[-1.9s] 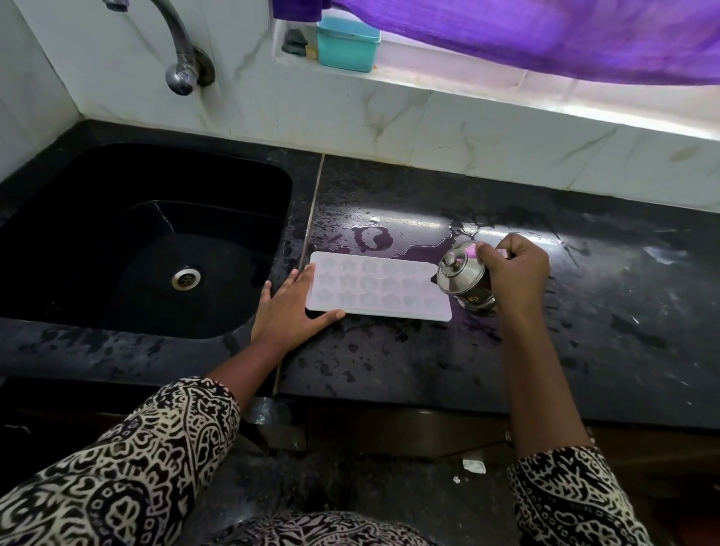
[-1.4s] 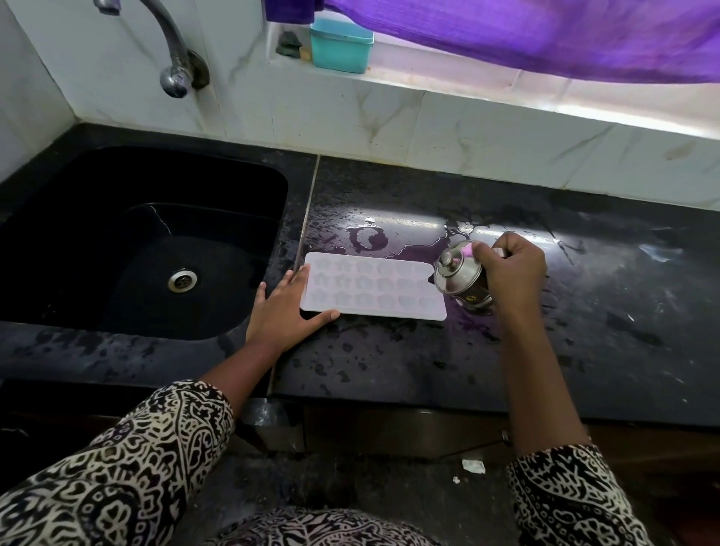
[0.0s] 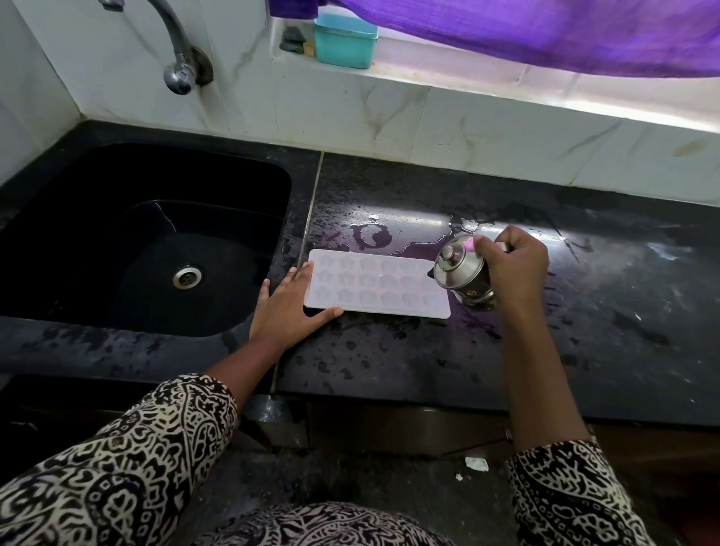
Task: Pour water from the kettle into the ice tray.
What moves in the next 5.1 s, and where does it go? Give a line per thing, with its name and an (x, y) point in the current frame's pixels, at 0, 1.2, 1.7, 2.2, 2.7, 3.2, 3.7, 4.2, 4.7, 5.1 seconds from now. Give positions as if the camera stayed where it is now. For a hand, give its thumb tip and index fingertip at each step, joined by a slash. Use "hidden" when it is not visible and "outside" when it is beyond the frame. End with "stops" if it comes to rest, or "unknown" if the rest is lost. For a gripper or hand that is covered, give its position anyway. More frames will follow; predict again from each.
small steel kettle: (465, 272) (484, 281) (485, 279) (484, 280) (486, 280) (484, 281) (482, 279) (477, 279) (479, 281) (474, 290)
right hand: (478, 233)/(495, 250) (499, 246)/(516, 264) (498, 244)/(515, 262) (499, 246)/(517, 263) (501, 247)/(518, 263) (498, 248)/(515, 264) (496, 246)/(513, 261) (491, 245)/(507, 263) (500, 248)/(517, 263) (487, 258)/(504, 273)

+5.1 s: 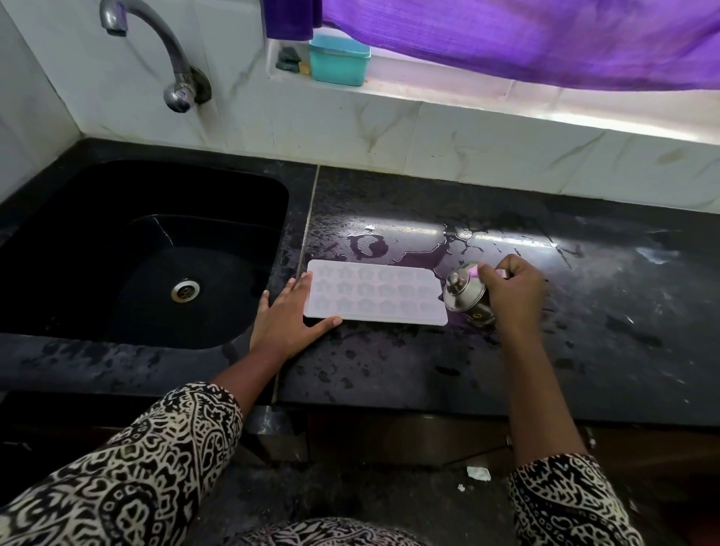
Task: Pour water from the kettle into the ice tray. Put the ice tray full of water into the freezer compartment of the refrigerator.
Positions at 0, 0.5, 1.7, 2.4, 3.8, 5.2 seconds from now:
small steel kettle: (470, 296) (476, 290) (382, 224) (371, 226) stops
white plastic ice tray: (375, 293) (375, 293) (375, 293) (375, 293) (375, 293) (361, 275)
left hand: (339, 316)/(308, 269) (339, 317)/(308, 270) (339, 314)/(307, 267) (339, 313)/(309, 268) (298, 288)/(298, 279) (285, 276)/(290, 265)
right hand: (481, 265)/(499, 279) (498, 266)/(515, 278) (398, 207)/(407, 212) (391, 209)/(396, 220) (445, 296)/(446, 290) (427, 277)/(428, 268)

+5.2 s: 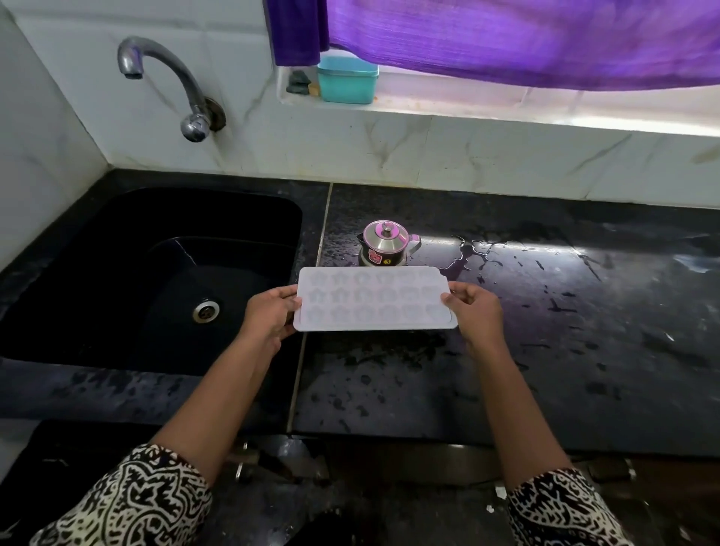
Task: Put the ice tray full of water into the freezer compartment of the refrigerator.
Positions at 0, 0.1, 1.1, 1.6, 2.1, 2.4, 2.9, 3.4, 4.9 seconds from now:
white plastic ice tray: (375, 298) (367, 295) (198, 277) (168, 275) (160, 276) (157, 276) (163, 283) (145, 309) hidden
left hand: (299, 301)/(304, 289) (287, 300)/(293, 288) (101, 290)/(111, 278) (66, 277)/(84, 272) (62, 284)/(77, 274) (58, 288)/(77, 276) (67, 307)/(82, 289) (47, 364)/(51, 345) unknown
right hand: (443, 298)/(444, 288) (435, 293)/(435, 283) (270, 267)/(273, 258) (236, 265)/(243, 255) (241, 263)/(231, 252) (237, 263)/(228, 251) (243, 265)/(233, 254) (217, 265)/(205, 256) unknown

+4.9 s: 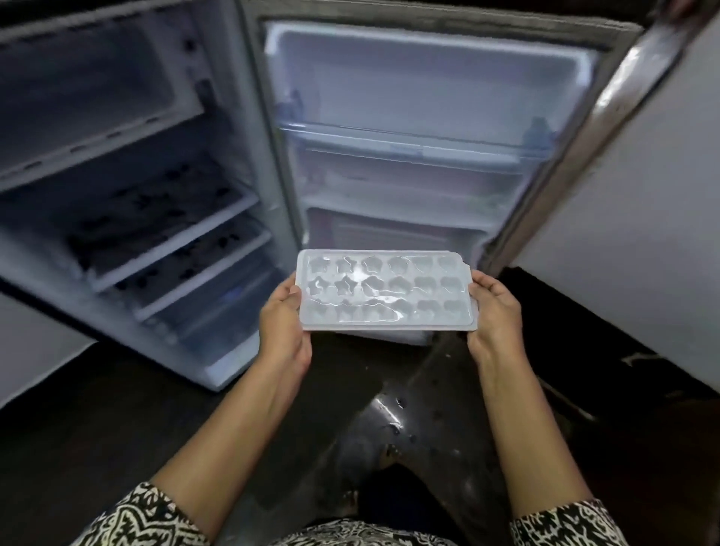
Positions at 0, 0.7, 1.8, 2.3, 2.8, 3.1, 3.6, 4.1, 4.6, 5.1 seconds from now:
white plastic ice tray: (386, 290) (220, 237) hidden hidden (74, 108) (69, 109) (67, 103) (62, 101) stops
maroon refrigerator door: (416, 175) (416, 175) (416, 175) (416, 175) (416, 175) (416, 175) (416, 175) (416, 175) (423, 160) (369, 242)
left hand: (301, 291)/(307, 274) (143, 271)/(139, 255) unknown
right hand: (466, 287)/(469, 275) (278, 197)/(272, 186) unknown

